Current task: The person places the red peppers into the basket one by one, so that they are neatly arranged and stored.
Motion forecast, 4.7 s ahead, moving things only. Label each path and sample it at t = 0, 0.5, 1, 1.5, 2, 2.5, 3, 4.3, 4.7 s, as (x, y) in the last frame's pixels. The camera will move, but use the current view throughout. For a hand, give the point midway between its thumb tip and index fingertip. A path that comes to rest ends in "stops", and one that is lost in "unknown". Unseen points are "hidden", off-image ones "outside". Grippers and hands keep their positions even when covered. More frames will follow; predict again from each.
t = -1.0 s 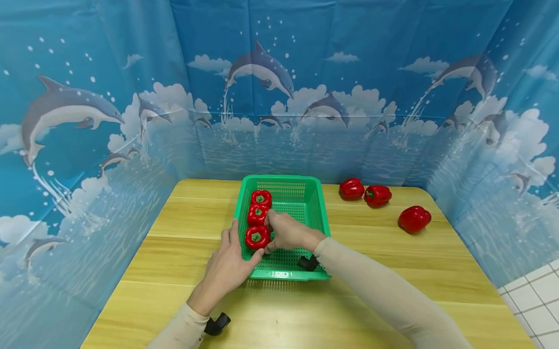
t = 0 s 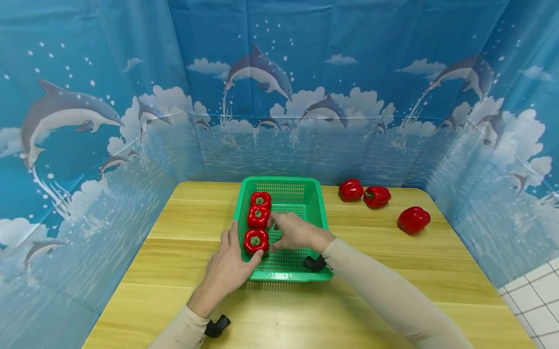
right hand: (278, 239) (284, 233) (291, 227) (299, 219) (306, 210) (316, 202) (334, 195) (353, 190) (354, 194)

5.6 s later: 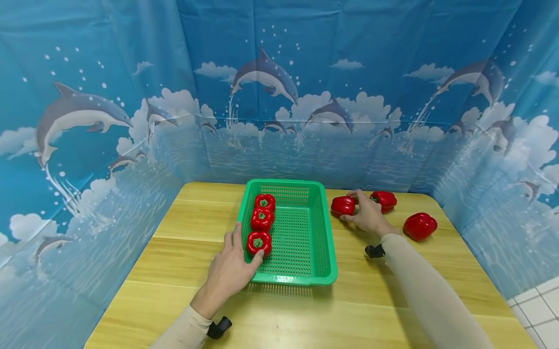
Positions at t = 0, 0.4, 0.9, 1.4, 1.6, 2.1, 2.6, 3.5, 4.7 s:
red bell pepper: (343, 206) (343, 205) (341, 206) (342, 201) (343, 199) (341, 195) (338, 190) (326, 188) (307, 188)
right hand: (353, 205) (353, 205) (351, 205) (353, 200) (353, 199) (351, 194) (346, 189) (333, 185) (313, 185)

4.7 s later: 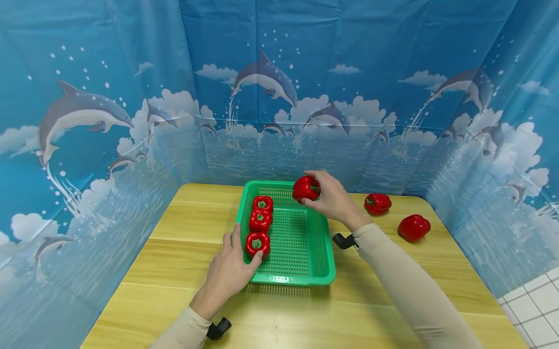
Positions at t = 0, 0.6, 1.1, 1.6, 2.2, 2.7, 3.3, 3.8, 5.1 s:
red bell pepper: (307, 189) (299, 191) (294, 194) (289, 197) (286, 201) (285, 203) (283, 207) stops
right hand: (311, 186) (304, 188) (298, 191) (293, 194) (291, 198) (290, 201) (289, 205) (289, 204) (301, 201)

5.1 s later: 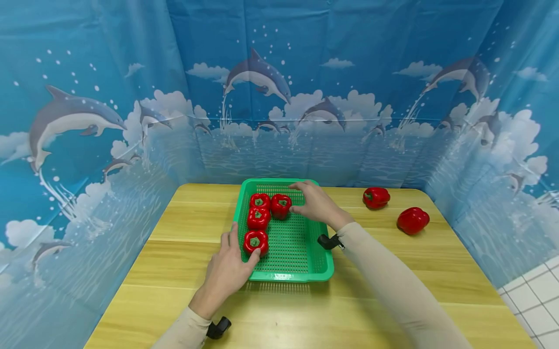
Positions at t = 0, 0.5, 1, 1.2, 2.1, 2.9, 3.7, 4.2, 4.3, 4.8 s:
red bell pepper: (376, 198) (376, 198) (376, 198) (376, 198) (376, 198) (370, 198) (366, 202) stops
right hand: (297, 198) (311, 196) (330, 195) (339, 195) (366, 194) (372, 197) (370, 202) stops

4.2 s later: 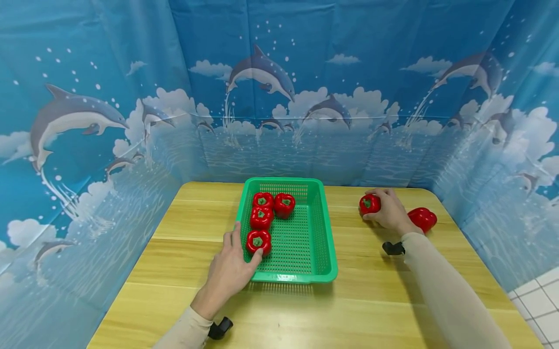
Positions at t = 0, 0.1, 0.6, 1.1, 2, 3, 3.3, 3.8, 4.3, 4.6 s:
red bell pepper: (370, 205) (370, 205) (367, 204) (364, 204) (356, 203) (346, 203) (343, 202) (339, 201) (334, 201) (329, 202)
right hand: (373, 204) (373, 205) (372, 203) (368, 201) (360, 200) (352, 199) (349, 198) (345, 198) (340, 199) (335, 200)

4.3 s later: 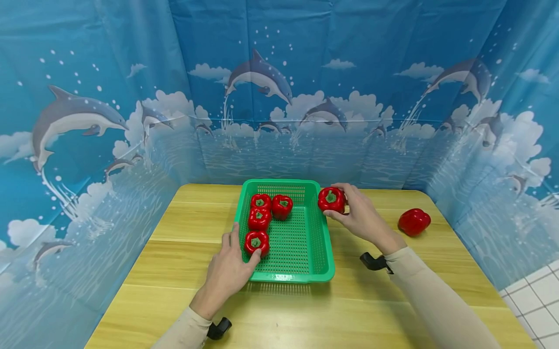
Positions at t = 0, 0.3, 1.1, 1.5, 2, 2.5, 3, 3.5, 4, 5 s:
red bell pepper: (331, 201) (327, 201) (316, 202) (308, 203) (301, 205) (292, 207) (284, 212) (282, 217) stops
right hand: (337, 199) (332, 200) (321, 202) (313, 203) (305, 205) (295, 205) (287, 212) (286, 217) stops

